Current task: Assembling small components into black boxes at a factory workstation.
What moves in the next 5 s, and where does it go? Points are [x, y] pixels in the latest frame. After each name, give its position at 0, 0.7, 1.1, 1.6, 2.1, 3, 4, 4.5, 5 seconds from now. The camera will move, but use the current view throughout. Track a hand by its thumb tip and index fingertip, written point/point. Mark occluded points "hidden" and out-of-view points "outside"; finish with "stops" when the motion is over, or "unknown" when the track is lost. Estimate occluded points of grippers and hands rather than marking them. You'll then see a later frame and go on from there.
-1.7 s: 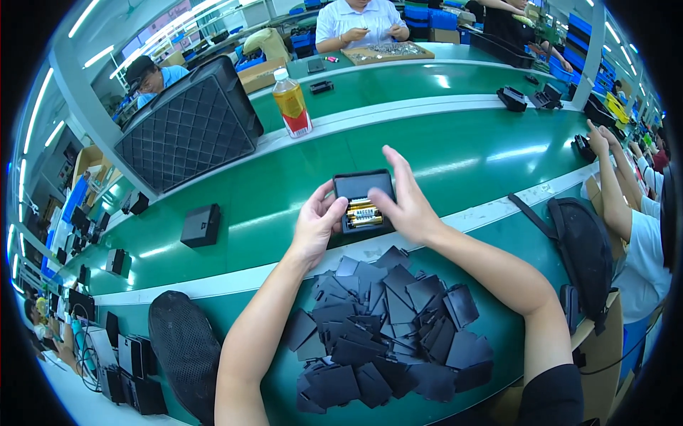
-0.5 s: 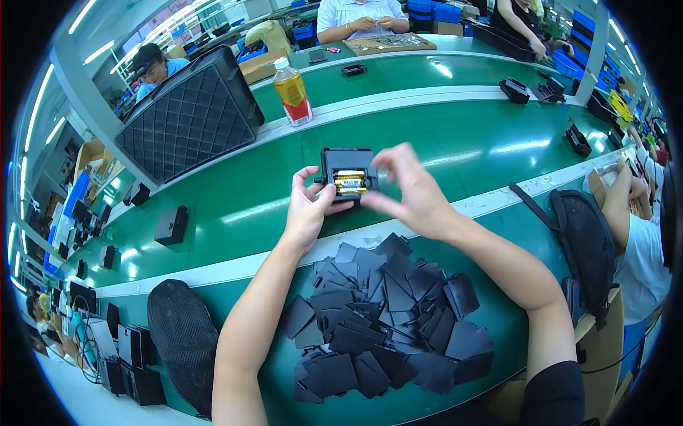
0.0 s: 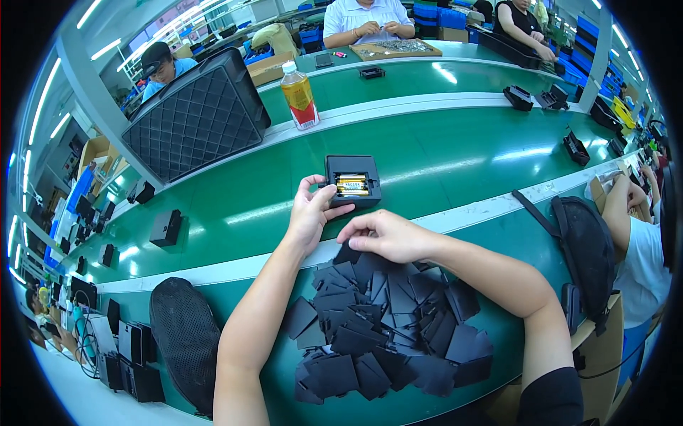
black battery box: [352, 180] [391, 179] [382, 177] [409, 161] [398, 177] [415, 163] [405, 156] [322, 171] [275, 188]
black battery box: [576, 148] [576, 148] [576, 148] [576, 148] [576, 148] [576, 148] [576, 148] [512, 152] [496, 162]
flat black battery cover: [348, 253] [381, 190] [375, 190] [387, 183] [383, 197] [373, 188] [351, 180] [314, 182] hidden
left hand: [328, 185]/[323, 179] [343, 182]/[341, 181] [351, 196]/[344, 182] [366, 203]/[352, 179] [366, 210]/[352, 186] [360, 201]/[349, 178] [342, 182]/[326, 179] [303, 179]/[291, 167] [319, 187]/[313, 174]
right hand: [353, 243]/[343, 244] [380, 192]/[375, 175] [373, 203]/[368, 182] [387, 181]/[385, 177] [382, 189]/[382, 185] [388, 182]/[387, 173] [408, 169]/[408, 135] [498, 162]/[491, 126] [492, 176]/[480, 141]

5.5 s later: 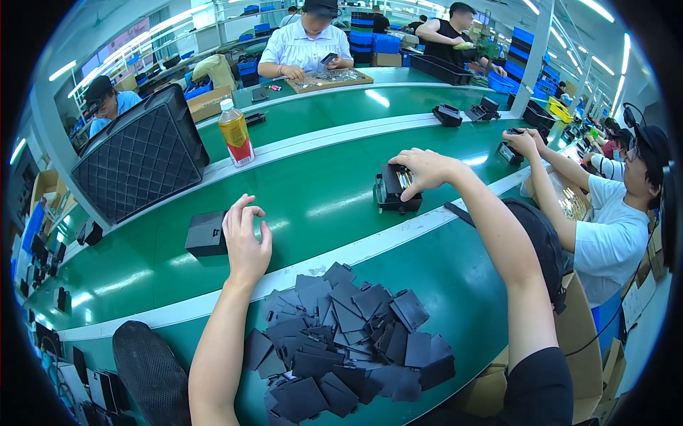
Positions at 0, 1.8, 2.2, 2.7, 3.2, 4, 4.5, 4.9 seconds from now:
black battery box: [398, 187] [267, 224] [266, 219] [274, 224] [288, 225] [289, 222] [292, 221] [295, 215]
flat black battery cover: hidden hidden [310, 291] [302, 229] [291, 219] [290, 219] [292, 217] [295, 221]
left hand: [262, 227]/[260, 216] [266, 219]/[263, 209] [254, 216]/[248, 214] [260, 217]/[257, 218] [260, 218]/[262, 223] [262, 218]/[266, 218] [269, 220]/[269, 218] [276, 221]/[267, 218]
right hand: [404, 200]/[393, 166] [289, 217]/[297, 205] [302, 280]/[302, 271] [301, 229]/[301, 223] [299, 234]/[296, 220] [300, 230]/[291, 217] [301, 226]/[293, 215] [304, 222]/[295, 204]

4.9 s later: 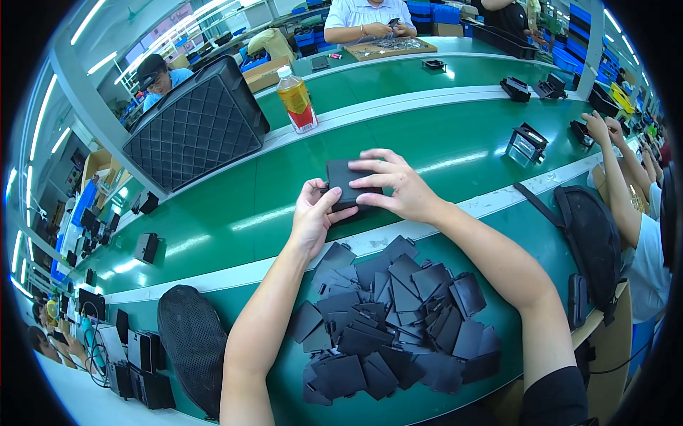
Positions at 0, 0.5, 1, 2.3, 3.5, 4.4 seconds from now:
black battery box: [353, 185] [373, 178] [323, 187] [144, 252] stops
black battery box: [526, 144] [526, 144] [526, 144] [452, 155] [340, 192] [338, 205]
flat black battery cover: [354, 192] [365, 191] [323, 192] hidden hidden hidden
left hand: [334, 191]/[325, 188] [348, 189]/[335, 185] [307, 191]/[294, 186] [336, 204]/[335, 193] [325, 184]/[336, 175] [335, 197]/[331, 184]
right hand: [364, 193]/[355, 174] [373, 183]/[380, 156] [480, 156]/[481, 123] [487, 167]/[455, 133] [365, 212]/[347, 160] [352, 219]/[340, 167]

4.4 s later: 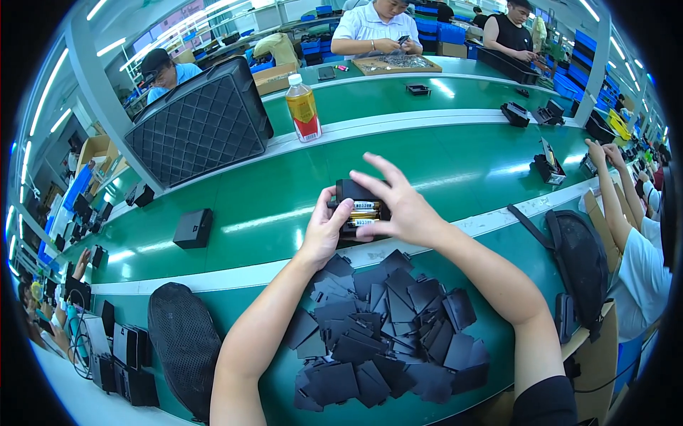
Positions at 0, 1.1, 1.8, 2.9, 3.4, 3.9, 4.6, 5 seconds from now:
black battery box: [361, 209] [330, 194] [351, 202] [385, 201] [333, 190] [268, 203] stops
black battery box: [549, 164] [549, 164] [549, 164] [549, 164] [549, 164] [455, 194] [378, 170] [406, 166]
flat black battery cover: hidden [348, 251] [355, 201] [371, 211] [332, 194] hidden hidden hidden
left hand: [349, 202]/[343, 189] [304, 186]/[310, 190] [332, 194]/[330, 192] [352, 196]/[354, 179] [325, 189]/[310, 179] [336, 209]/[326, 179] [363, 216]/[346, 174] [360, 204]/[351, 178]
right hand: [363, 224]/[358, 173] [364, 239]/[359, 230] [362, 211]/[352, 199] [374, 189]/[375, 172] [437, 180]/[451, 132] [431, 183]/[445, 147] [369, 190]/[378, 152] [357, 201]/[377, 158]

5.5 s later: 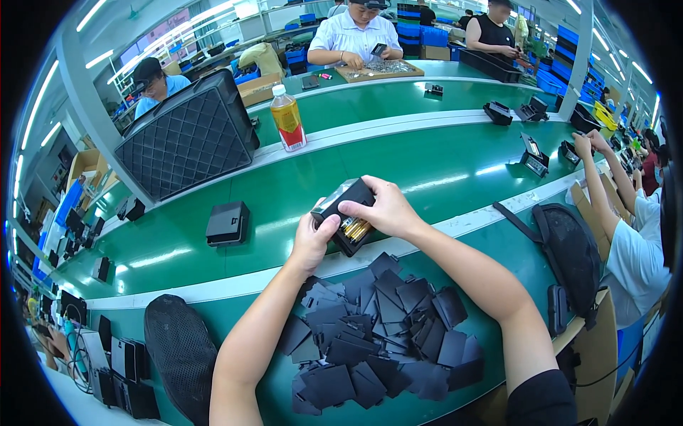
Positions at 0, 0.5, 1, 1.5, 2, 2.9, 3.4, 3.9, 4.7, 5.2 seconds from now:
black battery box: [347, 216] [337, 220] [319, 213] [318, 211] [338, 209] [358, 204] [350, 201] [357, 197] [298, 198] [267, 206]
black battery box: [535, 157] [535, 157] [535, 157] [535, 157] [535, 157] [535, 157] [535, 157] [535, 157] [407, 194] [382, 199]
flat black battery cover: hidden hidden hidden [325, 312] [357, 211] [363, 202] [351, 205] [356, 202] [302, 198] hidden
left hand: [337, 218]/[339, 200] [331, 210]/[332, 193] [307, 199]/[301, 198] [303, 200]/[299, 201] [310, 200]/[314, 202] [343, 212]/[331, 200] [337, 214]/[323, 200] [337, 219]/[325, 196] [292, 210]/[280, 196] [312, 213]/[309, 199]
right hand: [339, 210]/[351, 190] [335, 201]/[353, 194] [323, 318]/[303, 303] [331, 308]/[317, 300] [360, 199]/[355, 194] [365, 188]/[362, 186] [359, 189]/[365, 170] [362, 190]/[371, 170] [433, 203]/[402, 172] [414, 207]/[375, 181]

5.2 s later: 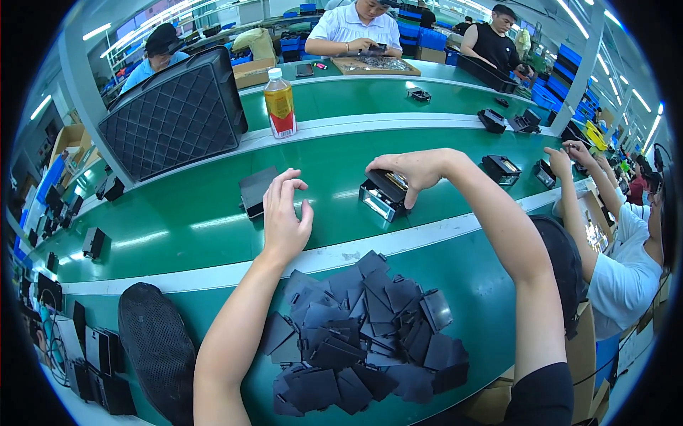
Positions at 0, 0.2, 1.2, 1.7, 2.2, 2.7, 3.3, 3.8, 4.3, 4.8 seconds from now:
black battery box: [384, 195] [375, 196] [314, 193] [317, 191] [336, 192] [337, 196] [335, 190] [325, 192] [284, 183] [250, 204]
black battery box: [501, 169] [501, 169] [501, 169] [501, 169] [501, 169] [501, 169] [501, 169] [501, 169] [501, 169] [333, 198]
flat black battery cover: hidden hidden hidden [344, 275] [339, 202] [331, 207] [337, 190] [327, 199] [287, 189] hidden
left hand: [305, 204]/[304, 188] [307, 204]/[306, 189] [306, 194]/[306, 185] [293, 184]/[288, 181] [309, 192]/[303, 188] [317, 197]/[310, 190] [325, 203]/[305, 187] [309, 206]/[291, 185] [272, 188]/[263, 181] [297, 204]/[273, 177]
right hand: [413, 205]/[373, 175] [403, 205]/[361, 176] [317, 185]/[335, 162] [353, 271]/[350, 260] [345, 190]/[343, 185] [339, 193]/[339, 191] [343, 180]/[343, 179] [336, 180]/[339, 166] [328, 192]/[338, 149] [322, 206]/[315, 173]

